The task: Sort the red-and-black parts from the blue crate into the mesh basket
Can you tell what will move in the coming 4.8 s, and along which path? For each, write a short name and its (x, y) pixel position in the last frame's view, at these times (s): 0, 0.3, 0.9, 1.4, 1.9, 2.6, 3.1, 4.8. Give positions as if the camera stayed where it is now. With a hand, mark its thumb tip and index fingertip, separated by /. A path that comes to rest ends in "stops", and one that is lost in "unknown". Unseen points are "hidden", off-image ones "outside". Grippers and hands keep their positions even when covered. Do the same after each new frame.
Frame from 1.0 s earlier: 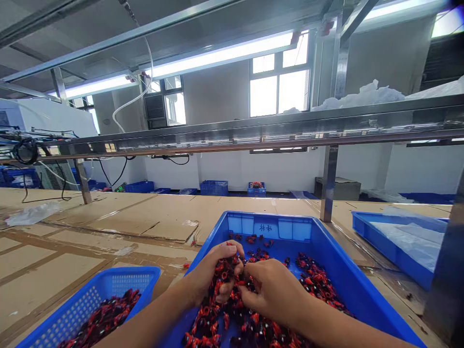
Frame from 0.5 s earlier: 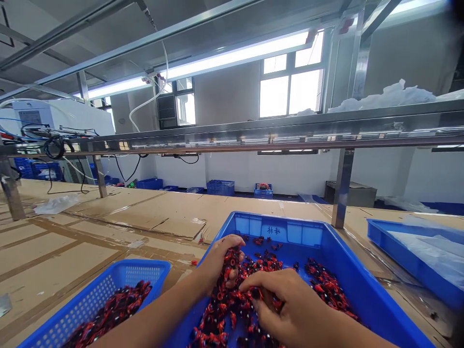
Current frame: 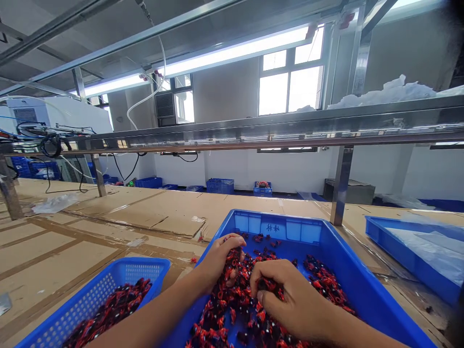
handful of red-and-black parts: (233, 263) (233, 260) (236, 261) (239, 259) (242, 264) (242, 267) (241, 267) hidden
left hand: (243, 239)/(245, 245) (237, 234)/(242, 243) (244, 241)/(244, 248) (253, 256)/(251, 260) (255, 250)/(255, 258) (253, 242)/(254, 258) (253, 243)/(251, 255) unknown
right hand: (264, 295)/(256, 300) (238, 288)/(246, 294) (238, 290)/(234, 287) (251, 273)/(245, 267) (252, 264)/(256, 269) (257, 258)/(250, 252) (253, 258)/(259, 263) (131, 263)/(138, 286)

